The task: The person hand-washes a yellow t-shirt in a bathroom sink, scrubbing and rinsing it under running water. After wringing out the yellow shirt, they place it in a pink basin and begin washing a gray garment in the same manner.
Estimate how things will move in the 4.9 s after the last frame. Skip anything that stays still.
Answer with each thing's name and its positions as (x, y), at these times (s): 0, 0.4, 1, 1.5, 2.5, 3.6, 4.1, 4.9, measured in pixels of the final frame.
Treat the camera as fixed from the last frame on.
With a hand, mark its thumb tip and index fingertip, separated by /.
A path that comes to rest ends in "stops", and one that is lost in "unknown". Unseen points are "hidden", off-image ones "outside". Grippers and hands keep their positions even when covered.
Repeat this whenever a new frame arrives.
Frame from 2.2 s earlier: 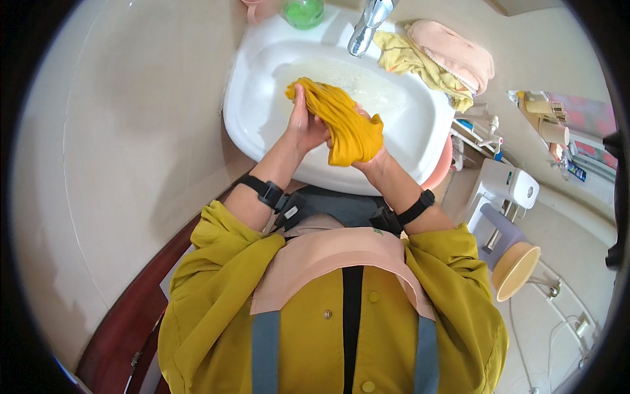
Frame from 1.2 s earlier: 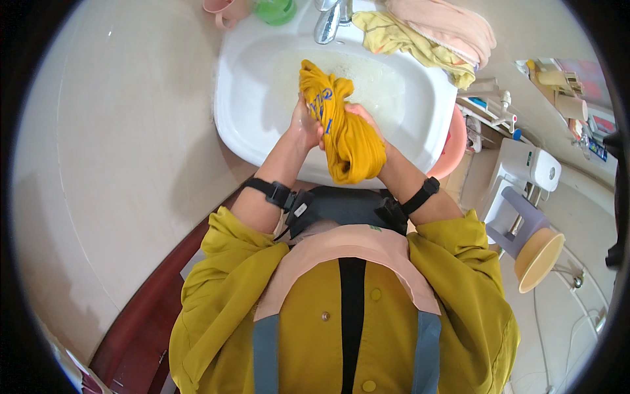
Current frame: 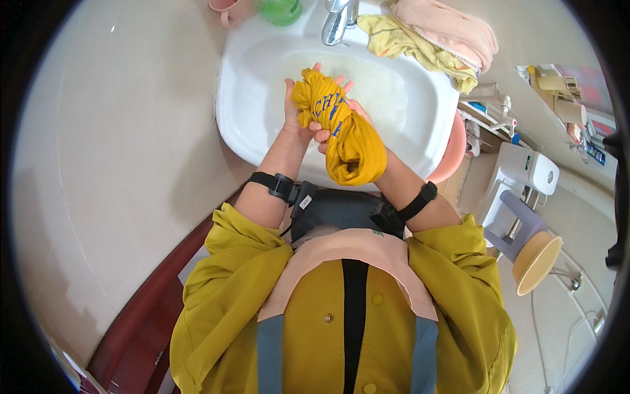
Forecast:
yellow t-shirt with blue lettering: (340, 128) (331, 133) (339, 126) (337, 133) (354, 80) (329, 137) (332, 133) (324, 132)
left hand: (287, 74)/(331, 69) (314, 68)/(318, 74) (309, 71)/(311, 70) (320, 95)/(321, 73) (316, 100)/(339, 114) (316, 86)/(323, 81) (319, 87)/(316, 84) (329, 100)/(324, 91)
right hand: (348, 96)/(313, 107) (323, 113)/(316, 124) (327, 125)/(331, 110) (326, 99)/(310, 119) (326, 109)/(336, 86) (313, 135)/(309, 137) (315, 120)/(314, 122) (302, 135)/(308, 135)

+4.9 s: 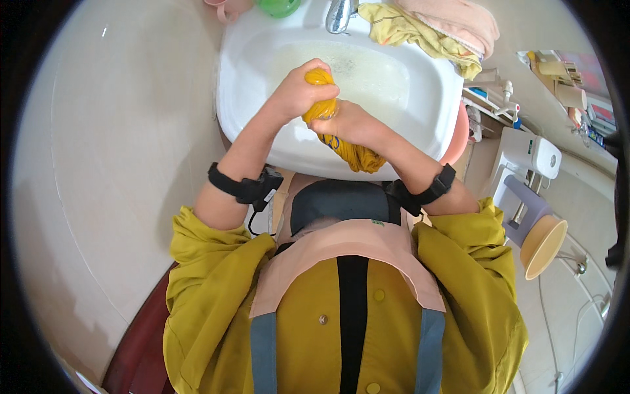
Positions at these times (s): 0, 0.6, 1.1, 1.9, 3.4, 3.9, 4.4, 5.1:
yellow t-shirt with blue lettering: (333, 122) (336, 97) (390, 126) (487, 231) (468, 188) (434, 134) (429, 156) (429, 156)
teal and pink patterned garment: hidden hidden hidden (426, 97) (426, 97) (426, 97) (426, 97) (424, 110)
left hand: (337, 89)/(331, 81) (333, 78)/(313, 73) (393, 111)/(398, 80) (492, 241)/(491, 236) (453, 179)/(450, 183) (421, 148)/(417, 147) (401, 140)/(397, 139) (416, 149)/(417, 138)
right hand: (311, 126)/(316, 126) (325, 108)/(345, 107) (425, 144)/(421, 128) (512, 241)/(520, 225) (503, 210)/(500, 208) (447, 144)/(451, 133) (409, 120)/(410, 111) (398, 116)/(398, 107)

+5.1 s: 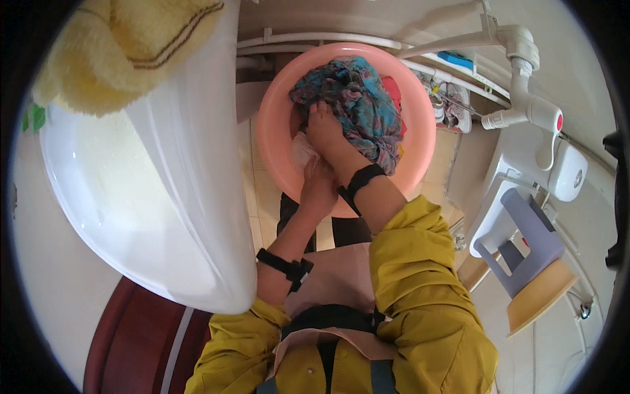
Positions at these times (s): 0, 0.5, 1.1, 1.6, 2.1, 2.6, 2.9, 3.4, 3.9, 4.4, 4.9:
gray garment: hidden (331, 140) (350, 261) (344, 331) hidden hidden hidden (79, 263) (139, 165) (149, 125) (102, 183)
left hand: (337, 178)/(338, 160) (317, 175)/(317, 170) (343, 203)/(348, 205) unknown
right hand: (310, 122)/(310, 106) (337, 156)/(344, 139) (415, 336)/(406, 308) (384, 221)/(390, 177) (472, 237)/(441, 187) unknown

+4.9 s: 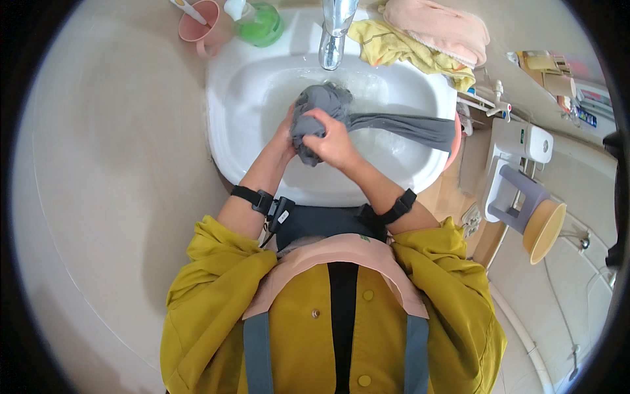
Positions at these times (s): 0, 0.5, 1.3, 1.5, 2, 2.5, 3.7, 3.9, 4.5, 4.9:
gray garment: (321, 118) (330, 108) (316, 119) (313, 122) (320, 114) (312, 112) (312, 112) (307, 111) (307, 109) (312, 107)
left hand: (298, 100)/(313, 106) (317, 140)/(313, 107) (295, 96)/(307, 99) (292, 104)/(305, 111) (294, 112)/(274, 107) (291, 101)/(315, 108) (279, 116)/(262, 119) (288, 122)/(266, 125) (287, 101)/(307, 111) (296, 114)/(280, 111)
right hand: (309, 132)/(310, 113) (345, 141)/(344, 107) (307, 118)/(308, 113) (312, 107)/(319, 107) (335, 124)/(342, 104) (310, 126)/(309, 112) (374, 112)/(378, 98) (341, 107)/(351, 91) (295, 132)/(295, 123) (353, 107)/(363, 95)

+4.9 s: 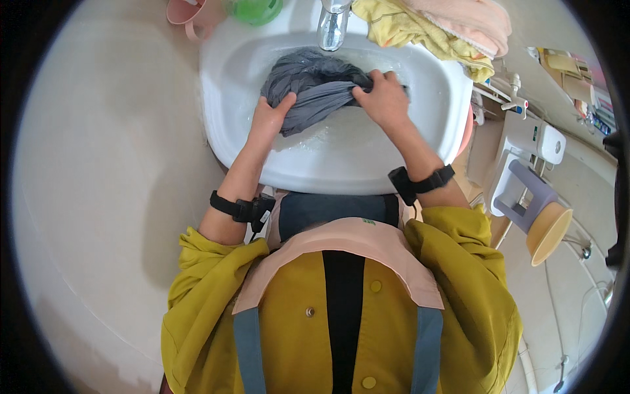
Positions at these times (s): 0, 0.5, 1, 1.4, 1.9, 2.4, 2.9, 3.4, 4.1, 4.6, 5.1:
gray garment: (313, 89) (329, 87) (320, 89) (321, 96) (328, 99) (325, 95) (312, 96) (327, 98) (317, 83) (330, 86) (323, 90)
left hand: (295, 97)/(279, 93) (312, 118)/(311, 92) (295, 68)/(313, 74) (312, 94)/(305, 91) (318, 120)/(314, 87) (303, 81)/(294, 78) (299, 84)/(312, 84) (284, 111)/(278, 90) (304, 84)/(319, 89) (266, 70)/(263, 76) (297, 84)/(294, 85)
right hand: (358, 90)/(370, 78) (335, 108)/(346, 96) (315, 104)/(312, 97) (356, 85)/(359, 79) (334, 112)/(344, 86) (333, 87)/(340, 76) (321, 99)/(329, 90) (367, 96)/(375, 81) (304, 112)/(309, 97) (396, 96)/(408, 86) (414, 98)/(412, 87)

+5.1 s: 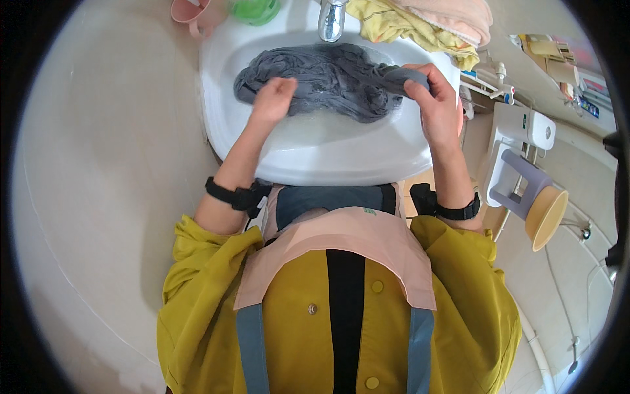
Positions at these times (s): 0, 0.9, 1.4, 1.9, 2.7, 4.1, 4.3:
gray garment: (323, 81) (326, 86) (340, 90) (327, 82) (325, 81) (324, 96) (324, 93)
left hand: (294, 81)/(290, 83) (306, 82)/(323, 81) (333, 73)/(353, 89) (299, 71)/(299, 71) (299, 80)/(306, 80) (331, 69)/(321, 68) (318, 59)/(320, 64)
right hand: (407, 83)/(404, 74) (332, 130)/(335, 119) (372, 149)/(371, 138) (375, 96)/(376, 76) (361, 79)/(366, 70) (354, 83)/(352, 70) (349, 74)/(353, 66)

